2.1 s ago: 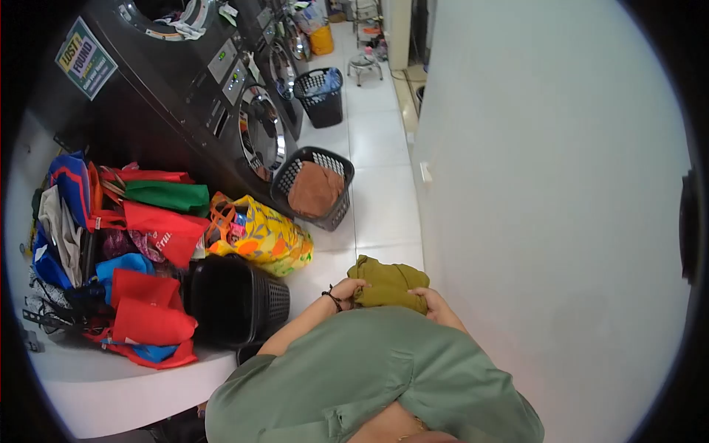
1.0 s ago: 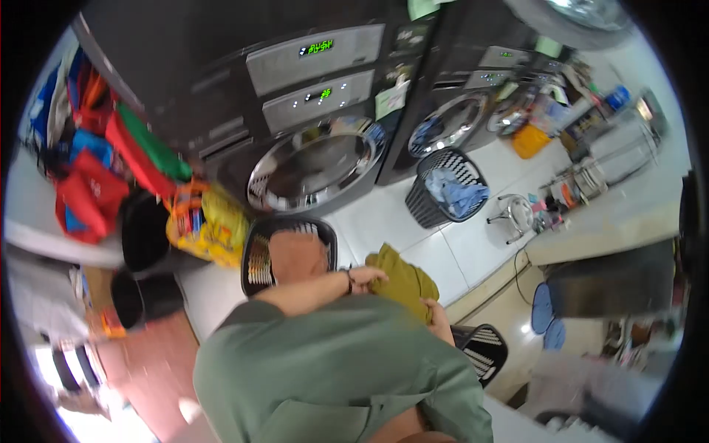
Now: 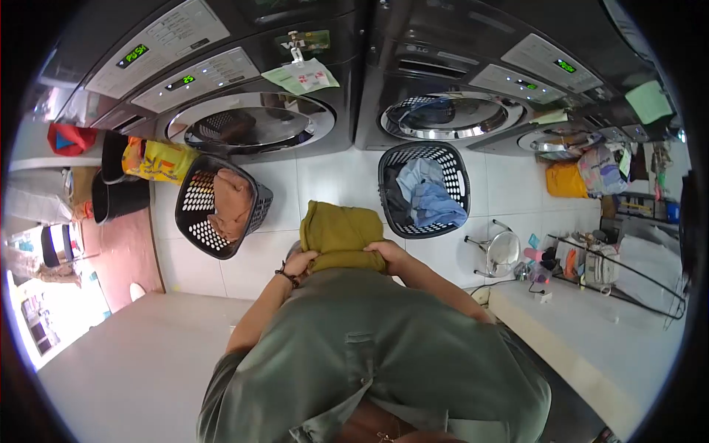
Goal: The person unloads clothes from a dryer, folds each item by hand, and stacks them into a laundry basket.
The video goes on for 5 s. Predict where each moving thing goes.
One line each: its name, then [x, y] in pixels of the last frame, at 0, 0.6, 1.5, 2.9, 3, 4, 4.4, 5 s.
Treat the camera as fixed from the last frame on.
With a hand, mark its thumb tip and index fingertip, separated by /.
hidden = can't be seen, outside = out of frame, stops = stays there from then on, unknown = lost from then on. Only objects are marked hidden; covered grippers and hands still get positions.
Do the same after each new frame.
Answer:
olive green garment: [341, 236] [190, 222] [165, 234] stops
white patterned garment: hidden hidden hidden [37, 181] [56, 162] [216, 108] [156, 216] [124, 245]
left hand: [316, 250]/[320, 252] [178, 260]/[173, 247] unknown
right hand: [366, 248]/[361, 247] [203, 227]/[199, 202] unknown

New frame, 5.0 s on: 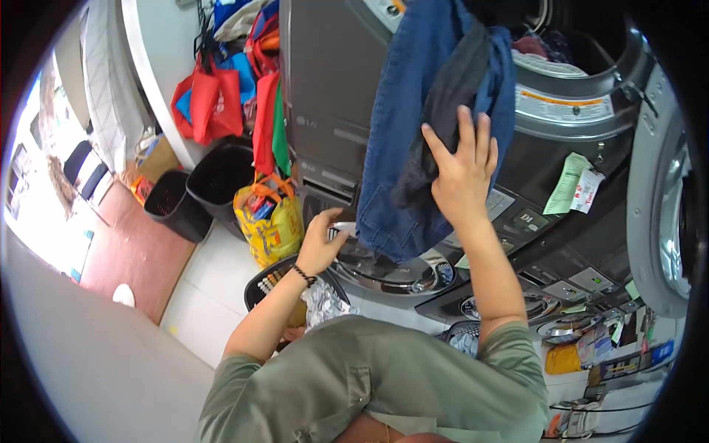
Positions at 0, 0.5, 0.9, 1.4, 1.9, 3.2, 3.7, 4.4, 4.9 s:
blue jeans: [408, 144] [446, 118] [355, 226] [241, 312] [225, 292] [213, 259] [238, 239] [265, 271] [289, 284]
dark grey garment: [449, 111] [510, 6] [510, 6] hidden hidden hidden hidden hidden hidden
left hand: [348, 234]/[338, 211] [373, 224]/[374, 214] [266, 307]/[271, 301] [232, 312]/[238, 302] [220, 286]/[191, 264] [180, 195]/[167, 173] [281, 305]/[298, 291] [264, 276]/[259, 266] [280, 304]/[269, 305]

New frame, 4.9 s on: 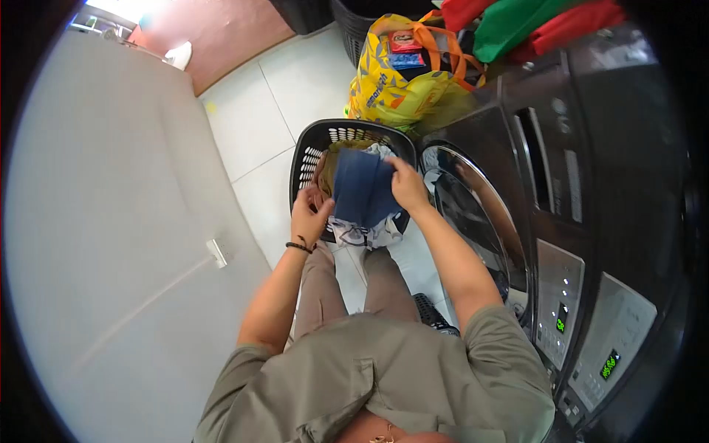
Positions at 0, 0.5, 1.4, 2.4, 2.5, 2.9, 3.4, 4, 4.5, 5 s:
dark grey garment: hidden hidden hidden hidden hidden hidden [324, 312] [286, 312] [303, 371] [334, 280]
left hand: [333, 202]/[319, 189] [346, 222]/[346, 217] [344, 244]/[338, 234] unknown
right hand: [393, 179]/[388, 160] [378, 206]/[357, 189] [407, 212]/[405, 187] unknown

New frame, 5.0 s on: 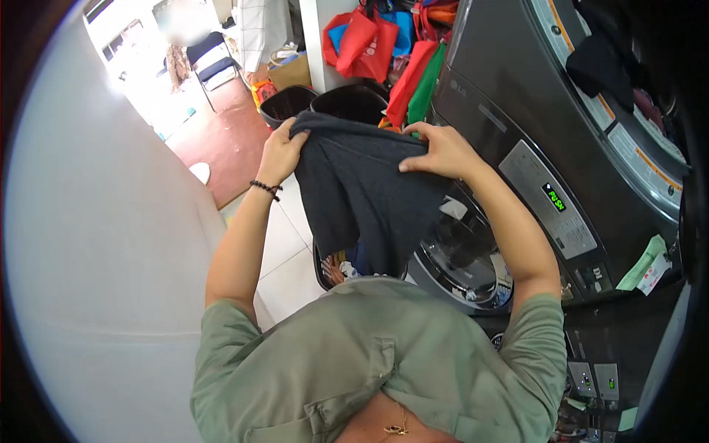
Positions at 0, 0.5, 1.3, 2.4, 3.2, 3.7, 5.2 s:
dark grey garment: [366, 190] [354, 169] [357, 249] hidden hidden hidden hidden
black garment: [602, 66] [602, 66] [602, 66] [557, 173] [361, 256] [379, 171] [361, 211]
left hand: [305, 130]/[306, 122] [347, 162]/[344, 129] [358, 226]/[363, 225] [573, 129]/[572, 149] [357, 233]/[350, 199] [318, 118]/[329, 102] [285, 205]/[320, 206]
right hand: [408, 154]/[410, 141] [353, 173]/[356, 137] [529, 120]/[530, 88] [411, 302]/[396, 288] [375, 239]/[375, 222] [424, 98]/[424, 69] [395, 225]/[387, 216]

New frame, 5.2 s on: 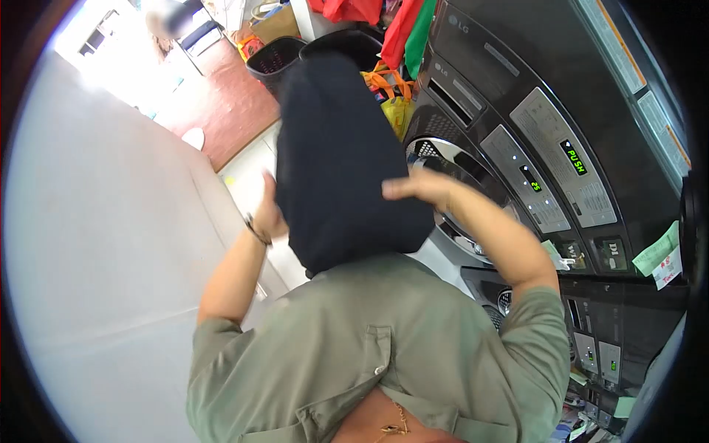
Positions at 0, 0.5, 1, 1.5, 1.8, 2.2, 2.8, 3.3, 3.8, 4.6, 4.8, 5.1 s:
black garment: [343, 172] [354, 191] [365, 188] [366, 216] stops
maroon shorts: hidden hidden hidden hidden hidden hidden [383, 116] [311, 117] [351, 155] [368, 160] [361, 159] [324, 180]
left hand: [263, 169]/[304, 164] [326, 159]/[333, 159] [332, 223]/[331, 226] [308, 139]/[324, 138] [325, 143]/[355, 135] [450, 103]/[457, 47] [329, 75]/[309, 44] [229, 85]/[251, 61] [278, 106]/[311, 95] [293, 171]/[278, 164] [274, 128]/[265, 130] [360, 176]/[346, 146]
right hand: [388, 183]/[380, 170] [399, 158]/[410, 134] [396, 217]/[409, 202] [518, 49]/[516, 29] unknown

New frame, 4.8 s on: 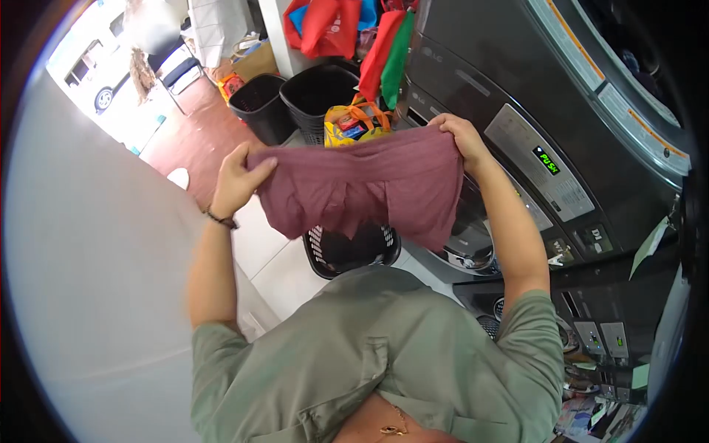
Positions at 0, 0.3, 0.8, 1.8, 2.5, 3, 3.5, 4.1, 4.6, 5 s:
maroon shorts: [360, 186] [329, 207] [339, 215] [377, 222] stops
blue plaid shorts: hidden hidden hidden [633, 60] [466, 101] [403, 163] [345, 227] [332, 205] [338, 247] [319, 234]
left hand: [276, 162]/[266, 164] [358, 203]/[344, 176] [310, 195]/[324, 187] [345, 219]/[345, 212] [402, 131]/[412, 106] [361, 147]/[365, 116] [316, 177]/[331, 169] [277, 150]/[276, 148] [286, 217]/[283, 215] [319, 203]/[319, 196]
right hand: [445, 131]/[433, 129] [377, 217]/[373, 180] [358, 184]/[358, 180] unknown

